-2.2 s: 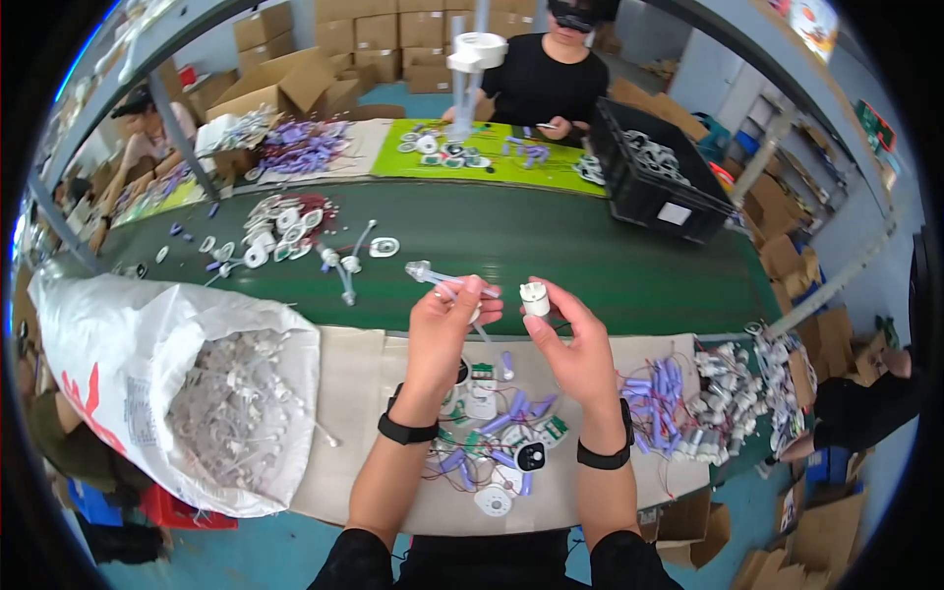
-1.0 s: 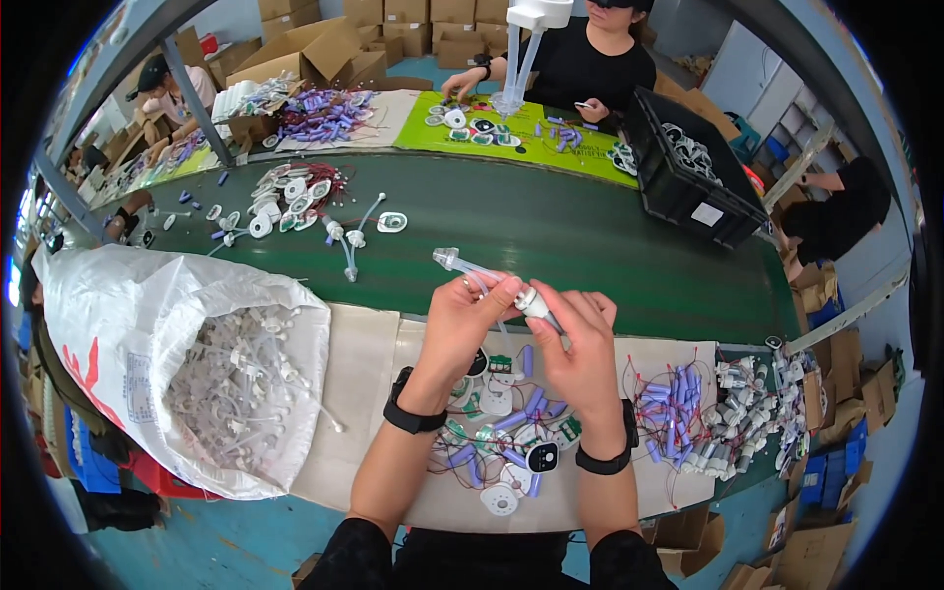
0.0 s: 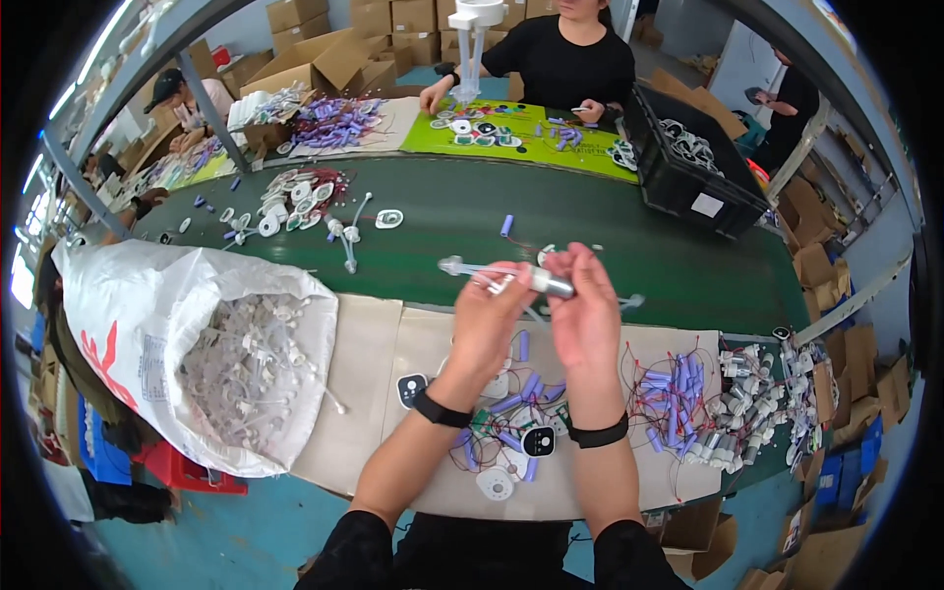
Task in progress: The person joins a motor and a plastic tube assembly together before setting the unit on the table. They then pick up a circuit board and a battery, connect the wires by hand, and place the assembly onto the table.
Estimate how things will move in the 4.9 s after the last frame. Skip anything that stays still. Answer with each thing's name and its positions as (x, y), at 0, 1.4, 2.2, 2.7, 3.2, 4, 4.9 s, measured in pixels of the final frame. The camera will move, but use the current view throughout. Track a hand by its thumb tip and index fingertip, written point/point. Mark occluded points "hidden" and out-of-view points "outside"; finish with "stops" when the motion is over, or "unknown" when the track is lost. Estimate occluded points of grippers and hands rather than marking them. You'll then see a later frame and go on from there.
clear plastic tube assembly: (499, 279) (727, 361) (651, 394) (678, 414) (672, 408) (657, 408) (664, 384)
small white and silver motor: (549, 282) (765, 358) (703, 379) (743, 406) (733, 401) (718, 392) (715, 363)
control panel with green circuit board: (470, 344) (470, 344) (470, 344) (470, 344) (470, 344) (428, 322) (530, 263)
black-faced control panel: (411, 391) (411, 391) (407, 399) (398, 407) (402, 408) stops
left hand: (523, 273)/(518, 266) (485, 335)/(483, 319) (417, 411)/(406, 381) (407, 411)/(396, 392) (459, 362)/(452, 339) (414, 306)/(426, 311) (535, 269)/(534, 247)
right hand: (590, 257)/(573, 243) (841, 356)/(836, 333) (776, 337)/(769, 321) (828, 374)/(825, 360) (812, 369)/(809, 347) (793, 345)/(788, 328) (789, 318)/(781, 298)

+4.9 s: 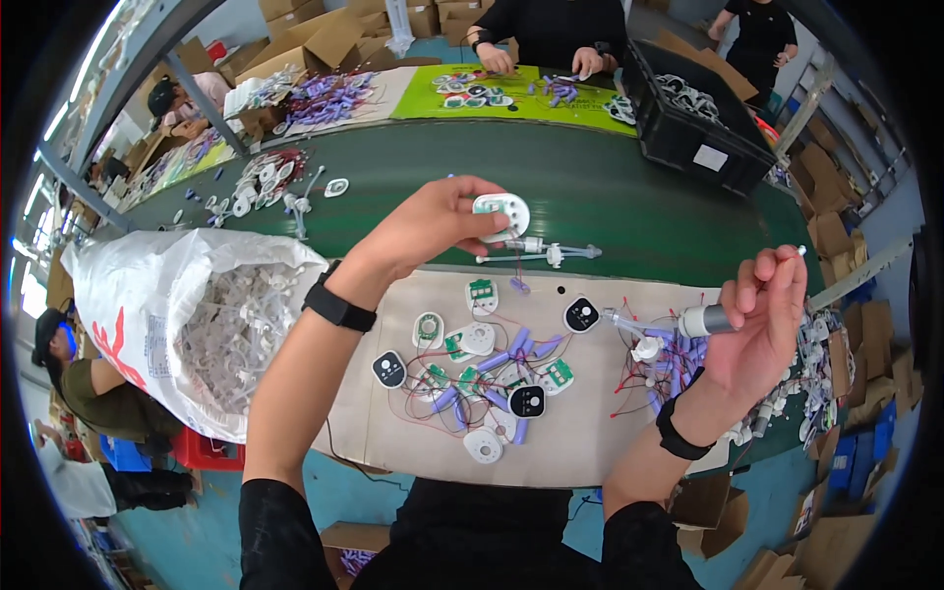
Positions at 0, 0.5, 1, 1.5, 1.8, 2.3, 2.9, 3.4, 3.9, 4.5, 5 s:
clear plastic tube assembly: (646, 344) (662, 247) hidden hidden hidden hidden hidden hidden hidden hidden (536, 204)
small white and silver motor: (705, 320) (663, 202) hidden hidden hidden hidden hidden hidden hidden hidden (499, 178)
control panel with green circuit board: (501, 217) (582, 174) (536, 164) (537, 163) (569, 187) (573, 189) (570, 187) (562, 185) (557, 181) (557, 185) (455, 153)
purple battery with wires: (519, 285) (592, 205) (570, 196) (551, 191) (554, 212) (564, 214) (557, 212) (550, 210) (546, 207) (553, 213) (496, 187)
left hand: (505, 223)/(509, 201) (583, 172)/(582, 157) (527, 159)/(529, 156) (523, 159)/(527, 153) (557, 181)/(561, 173) (563, 185)/(567, 176) (559, 187)/(563, 174) (554, 186)/(557, 172) (550, 183)/(551, 166) (548, 185)/(552, 171) (449, 155)/(449, 144)
right hand: (791, 269)/(780, 246) (644, 157)/(641, 151) (613, 188)/(614, 186) (616, 191)/(616, 191) (607, 193)/(606, 193) (591, 195)/(591, 189) (584, 195)/(581, 189) (578, 192)/(574, 186) (571, 191)/(568, 184) (568, 191)/(565, 184) (640, 176)/(646, 151)

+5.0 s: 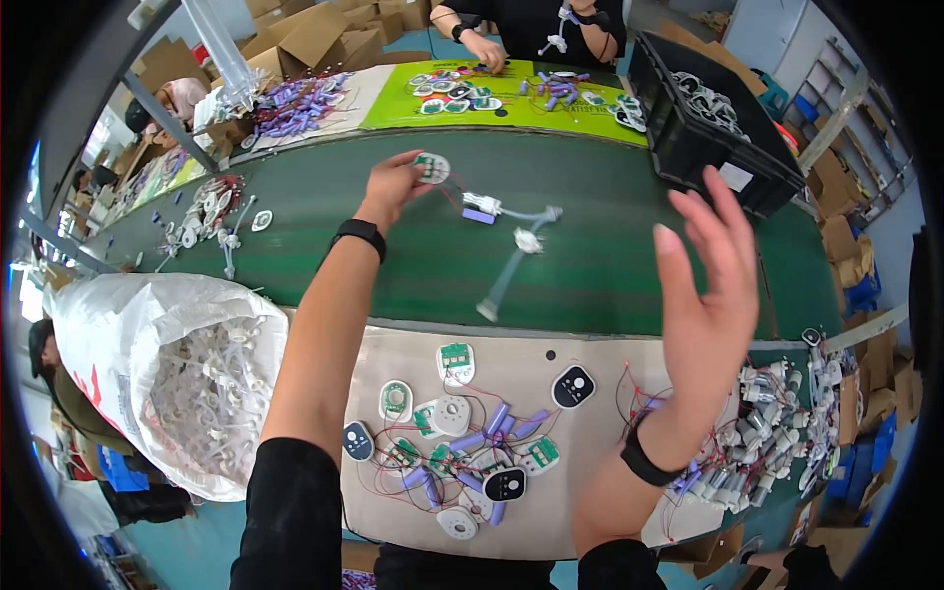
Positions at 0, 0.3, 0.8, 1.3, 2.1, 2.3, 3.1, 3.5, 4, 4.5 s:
clear plastic tube assembly: (527, 240) (422, 180) stops
small white and silver motor: (482, 204) (396, 174) stops
control panel with green circuit board: (431, 168) (354, 177) stops
purple battery with wires: (478, 217) (396, 182) stops
clear plastic tube assembly: hidden hidden hidden hidden (397, 374) (398, 410) (409, 414) (411, 450) (524, 574) (581, 530)
left hand: (426, 168)/(427, 154) (344, 194)/(339, 179) (242, 403)/(241, 391) (237, 331)/(226, 332) (384, 393)/(385, 332) (334, 452)/(364, 364) (352, 421)/(393, 396) (393, 457)/(420, 428) (543, 576)/(561, 544) (574, 548)/(591, 516)
right hand: (671, 233)/(682, 195) (704, 257)/(714, 218) (752, 439)/(741, 402) (620, 539)/(618, 515) (488, 423)/(482, 386) (520, 431)/(511, 408) (539, 419)/(518, 400) (533, 473)/(516, 457) (551, 572)/(552, 553) (666, 464)/(655, 442)

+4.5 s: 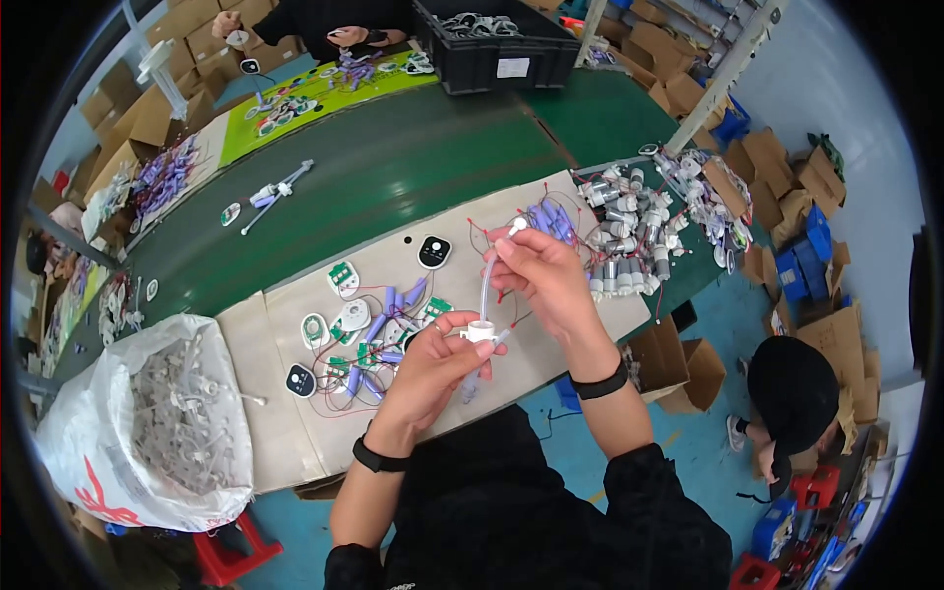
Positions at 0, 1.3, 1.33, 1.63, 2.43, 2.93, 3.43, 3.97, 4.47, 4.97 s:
clear plastic tube assembly: (479, 333) (357, 351) (357, 350) (372, 328) (348, 313) (288, 334) (303, 337) (323, 342) (328, 353) (387, 261)
small white and silver motor: hidden (619, 176) (628, 169) (587, 161) (490, 184) (336, 302) (341, 317) (349, 339) (382, 282) (417, 228)
left hand: (481, 347)/(482, 322) (381, 363)/(366, 335) (378, 361)/(363, 333) (394, 338)/(376, 310) (370, 316)/(353, 294) (312, 327)/(295, 306) (330, 333)/(309, 308) (348, 344)/(326, 323) (361, 351)/(344, 321) (409, 255)/(399, 240)
right hand: (503, 243)/(489, 239) (615, 185)/(615, 176) (622, 174)/(621, 170) (621, 148)/(607, 148) (495, 182)/(474, 173) (346, 318)/(324, 290) (360, 324)/(329, 303) (371, 345)/(338, 324) (377, 349)/(341, 339) (429, 164)/(409, 169)

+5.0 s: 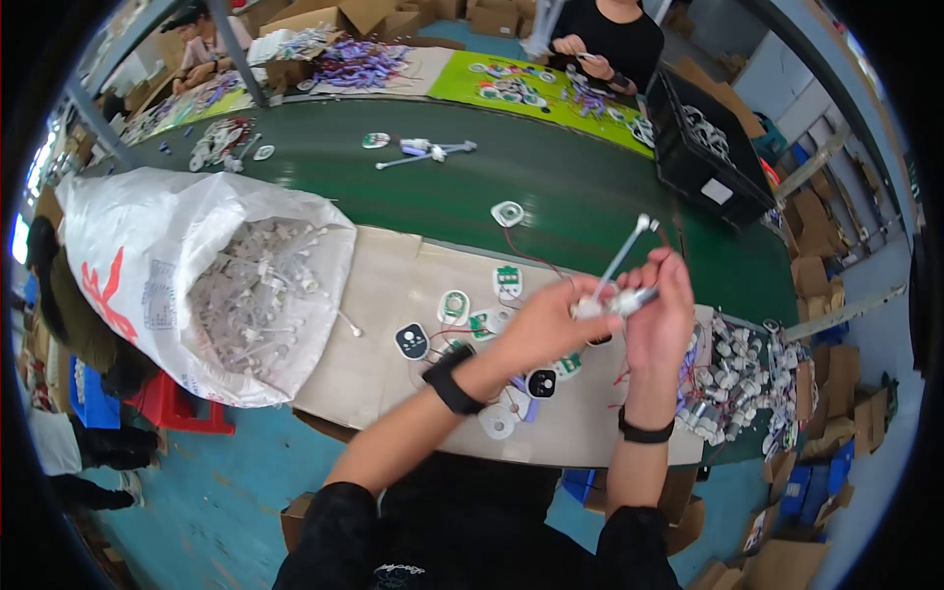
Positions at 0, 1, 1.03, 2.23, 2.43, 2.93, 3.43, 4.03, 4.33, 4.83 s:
clear plastic tube assembly: (588, 308) (617, 227) (618, 227) (581, 228) (576, 229) (591, 235) (607, 242) stops
small white and silver motor: (630, 301) (660, 218) (657, 219) hidden hidden hidden hidden hidden hidden hidden
control panel with green circuit board: (568, 294) (570, 288) (570, 286) (542, 178) (545, 178) (533, 179) stops
left hand: (611, 317)/(604, 297) (564, 307)/(568, 279) (562, 301)/(566, 273) (545, 184)/(544, 188) (546, 188)/(539, 186) (528, 180)/(522, 162) stops
right hand: (673, 262)/(654, 252) (689, 178)/(677, 170) (685, 176)/(673, 169) (558, 189)/(557, 186) (557, 192)/(554, 190) (552, 188)/(551, 182) (547, 188)/(546, 180) stops

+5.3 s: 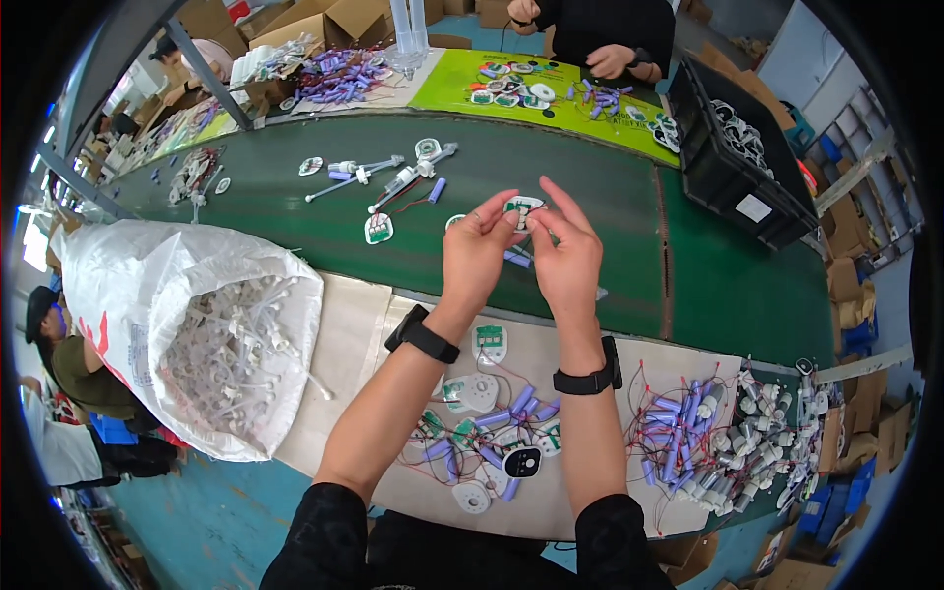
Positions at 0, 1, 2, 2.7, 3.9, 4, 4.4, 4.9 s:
clear plastic tube assembly: (602, 294) (518, 224) stops
control panel with green circuit board: (524, 214) (460, 171) stops
purple battery with wires: (516, 258) (475, 217) stops
clear plastic tube assembly: hidden hidden hidden (271, 344) (263, 384) (264, 393) (335, 385) (440, 356)
small white and silver motor: hidden hidden (713, 473) (725, 463) (770, 421) (780, 424) (654, 385) (544, 311)
left hand: (516, 214)/(516, 193) (340, 305)/(341, 293) (285, 330)/(273, 317) (276, 345)/(272, 338) (269, 371)/(276, 366) (266, 378)/(276, 375) (321, 357)/(338, 365) (434, 318)/(460, 319)
right hand: (536, 224)/(532, 213) (660, 238)/(654, 213) (706, 484)/(728, 472) (722, 468)/(735, 450) (789, 399)/(784, 386) (800, 410)/(796, 385) (684, 415)/(683, 349) (548, 318)/(541, 284)

